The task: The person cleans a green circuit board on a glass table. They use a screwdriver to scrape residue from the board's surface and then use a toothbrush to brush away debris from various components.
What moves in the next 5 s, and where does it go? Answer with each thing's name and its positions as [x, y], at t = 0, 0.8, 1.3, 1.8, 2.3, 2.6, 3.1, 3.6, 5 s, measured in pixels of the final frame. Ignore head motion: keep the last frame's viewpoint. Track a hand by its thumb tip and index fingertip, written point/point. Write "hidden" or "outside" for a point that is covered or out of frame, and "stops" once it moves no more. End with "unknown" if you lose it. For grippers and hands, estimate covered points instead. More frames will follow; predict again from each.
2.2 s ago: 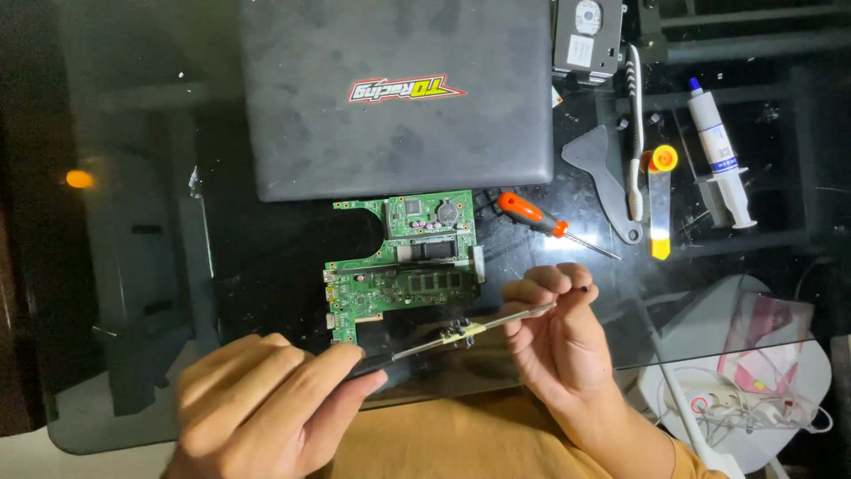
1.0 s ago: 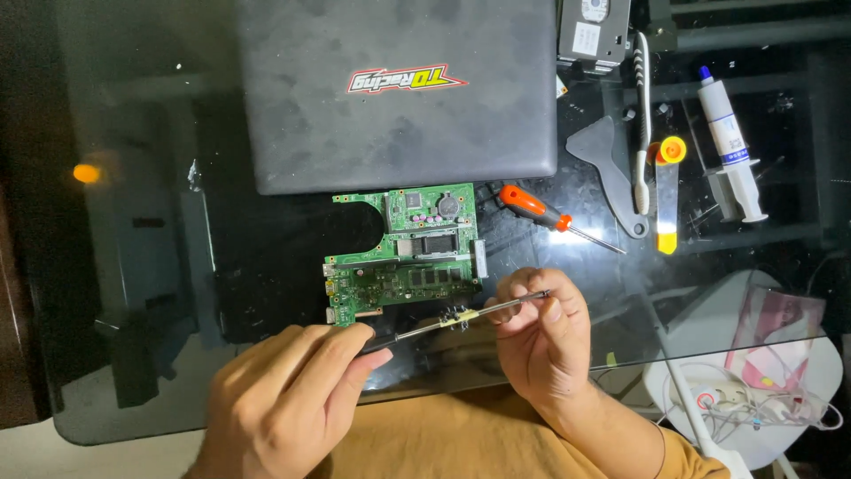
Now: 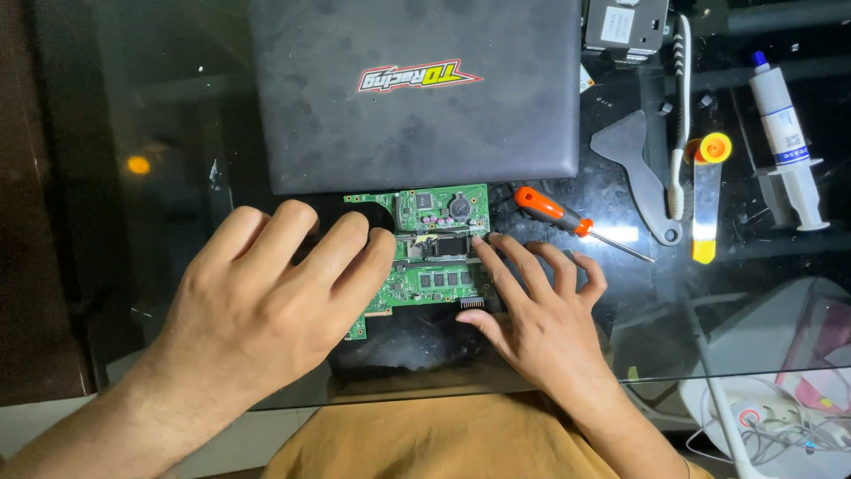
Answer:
black-handled screwdriver with screws stuck to its shaft: [406, 238] [428, 254] [431, 298] [431, 307] [413, 318] [411, 335] [363, 285] [414, 243] [434, 286]
left hand: [343, 231]/[358, 249] [406, 270]/[367, 258] [368, 294]/[385, 305] [368, 309]/[379, 320] [376, 330]/[347, 321] [369, 339]/[341, 329] [328, 289]/[299, 285] [397, 234]/[358, 257] [396, 268]/[384, 278]
right hand: [456, 313]/[480, 243] [491, 304]/[518, 259] [528, 289]/[535, 282] [526, 292]/[524, 291] [513, 310]/[509, 307] [515, 332]/[506, 323] [471, 327]/[503, 272] [456, 316]/[476, 252] [521, 300]/[537, 299]

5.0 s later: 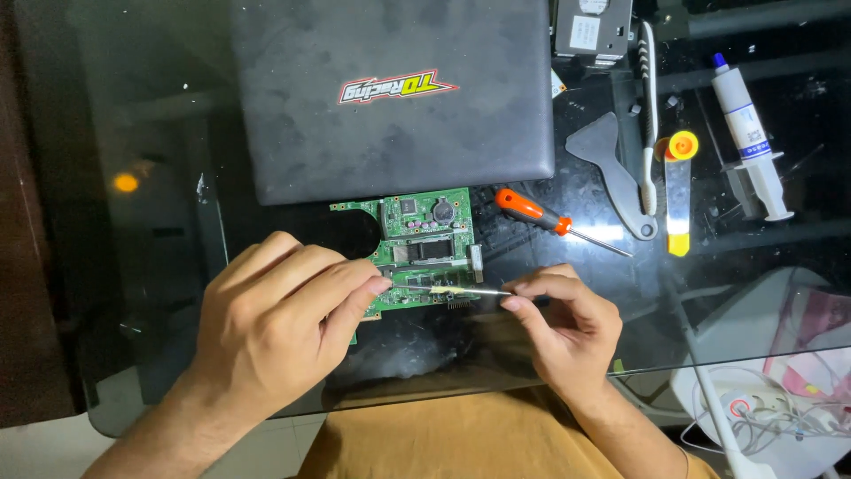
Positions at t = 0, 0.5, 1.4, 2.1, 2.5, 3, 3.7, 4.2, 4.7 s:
black-handled screwdriver with screws stuck to its shaft: [419, 289] [408, 302] [402, 321] [389, 247] [398, 240] [406, 240] [426, 245] [438, 245] [436, 244]
left hand: [380, 272]/[369, 282] [376, 289]/[363, 294] [378, 313]/[339, 334] [353, 245]/[352, 252] [375, 234]/[361, 246] [385, 235]/[365, 252] [398, 273]/[388, 261] [412, 272]/[402, 254] [407, 274]/[391, 263]
right hand: [506, 299]/[520, 298] [506, 297]/[497, 305] [465, 348]/[521, 310] [440, 317]/[463, 250] [441, 316]/[467, 243] stops

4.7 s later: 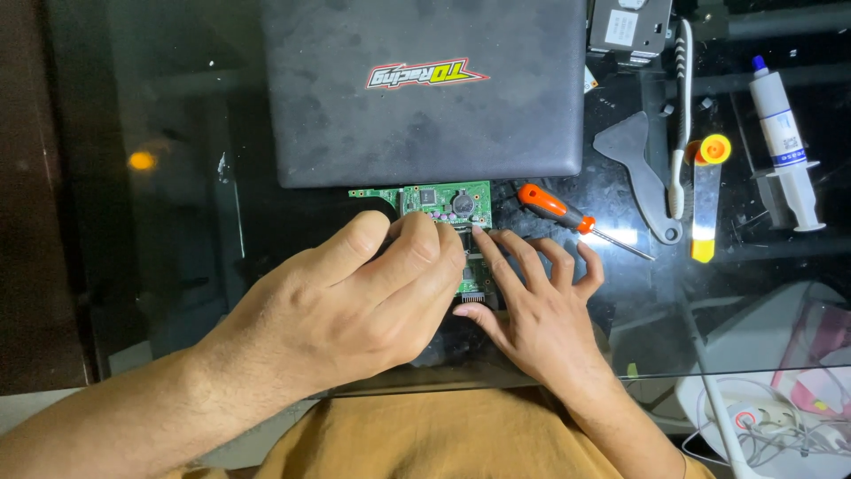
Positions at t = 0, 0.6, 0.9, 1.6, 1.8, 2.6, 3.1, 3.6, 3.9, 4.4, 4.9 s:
black-handled screwdriver with screws stuck to its shaft: [464, 228] [460, 227] [455, 226] [425, 271] [419, 280] [397, 315] [390, 314] [383, 319] [392, 326] [383, 251] [417, 225]
left hand: [433, 256]/[416, 245] [432, 257]/[418, 242] [426, 250]/[410, 243] [388, 264]/[380, 260] [377, 272]/[373, 271] [355, 311]/[351, 306] [346, 312]/[343, 309] [346, 322]/[341, 315] [358, 321]/[347, 322] [346, 241]/[336, 249] [383, 220]/[376, 229]
right hand: [455, 308]/[480, 233] [455, 307]/[480, 232] [453, 306]/[479, 231] [526, 279]/[534, 276] [519, 286]/[519, 286] [504, 319]/[558, 290] [511, 309]/[573, 299] [498, 323]/[563, 324] [499, 333]/[550, 308] [462, 316]/[487, 244] [460, 305]/[477, 237]

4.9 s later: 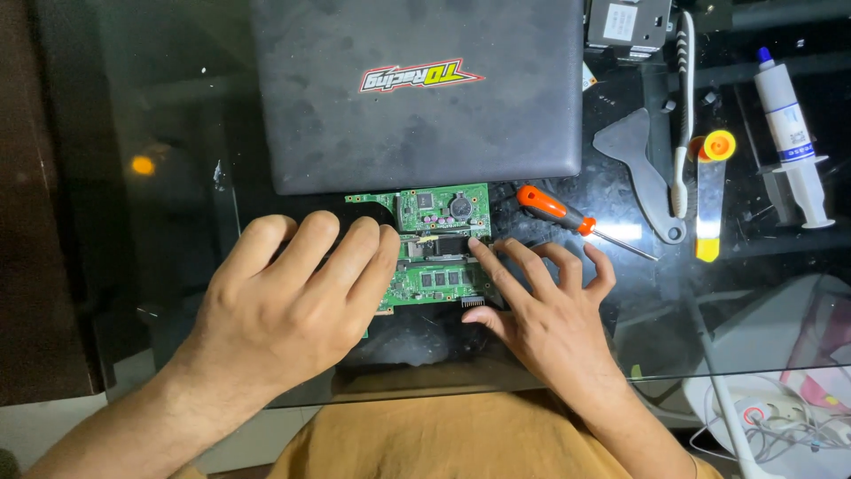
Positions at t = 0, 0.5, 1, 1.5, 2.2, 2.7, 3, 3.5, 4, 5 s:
left hand: [375, 235]/[369, 242] [396, 232]/[373, 251] [459, 279]/[434, 256] [463, 212]/[416, 283] [465, 202]/[445, 281] [475, 223]/[463, 283] [429, 230]/[427, 299] [434, 236]/[439, 297] [433, 236]/[448, 298] [451, 244]/[458, 289]
right hand: [460, 311]/[475, 243] [461, 309]/[476, 243] [467, 307]/[490, 261] [466, 308]/[497, 264] [475, 302]/[502, 278] [491, 295]/[508, 286] [478, 298]/[505, 280] [488, 300]/[510, 288] [477, 296]/[505, 287] [494, 297]/[515, 298]

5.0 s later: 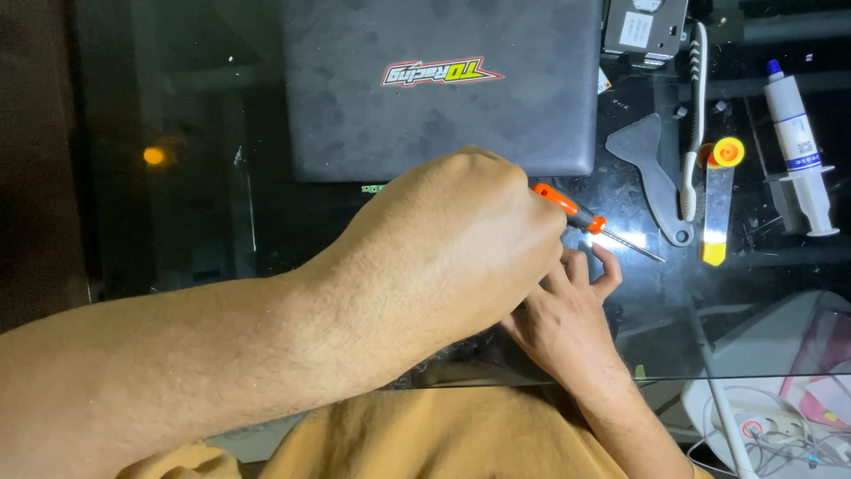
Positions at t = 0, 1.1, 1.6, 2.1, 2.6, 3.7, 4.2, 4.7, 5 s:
black-handled screwdriver with screws stuck to its shaft: hidden hidden hidden [410, 192] [411, 210] [426, 211] [446, 223] [443, 220] [432, 218]
left hand: [470, 225]/[476, 268] [464, 218]/[467, 267] [500, 226]/[458, 278] [378, 193]/[353, 204] [368, 215]/[357, 223] [374, 215]/[361, 226] [371, 231]/[370, 247] [376, 230]/[368, 239] [370, 227]/[356, 234]
right hand: [503, 288]/[524, 290] [493, 288]/[515, 284] [504, 288]/[518, 271] [474, 312]/[495, 237] [501, 205]/[501, 188] [546, 210]/[550, 199] [592, 203]/[582, 210] [575, 204]/[565, 206] [561, 200]/[556, 190]

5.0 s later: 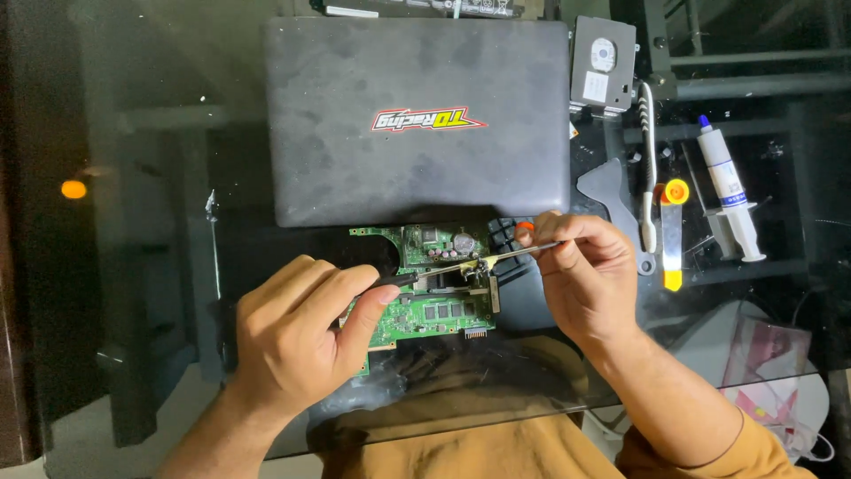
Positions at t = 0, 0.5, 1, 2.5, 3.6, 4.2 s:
black-handled screwdriver with screws stuck to its shaft: [445, 270] [455, 265] [448, 257] [480, 288] hidden hidden
left hand: [388, 284]/[370, 291] [401, 281]/[389, 276] [393, 272]/[391, 263] [457, 284]/[432, 291] [544, 288]/[507, 347] [521, 279]/[500, 324]
right hand: [563, 248]/[558, 239] [571, 243]/[560, 237] [547, 264]/[548, 228] [516, 311]/[491, 271] [528, 288]/[534, 296] [537, 280]/[528, 289]

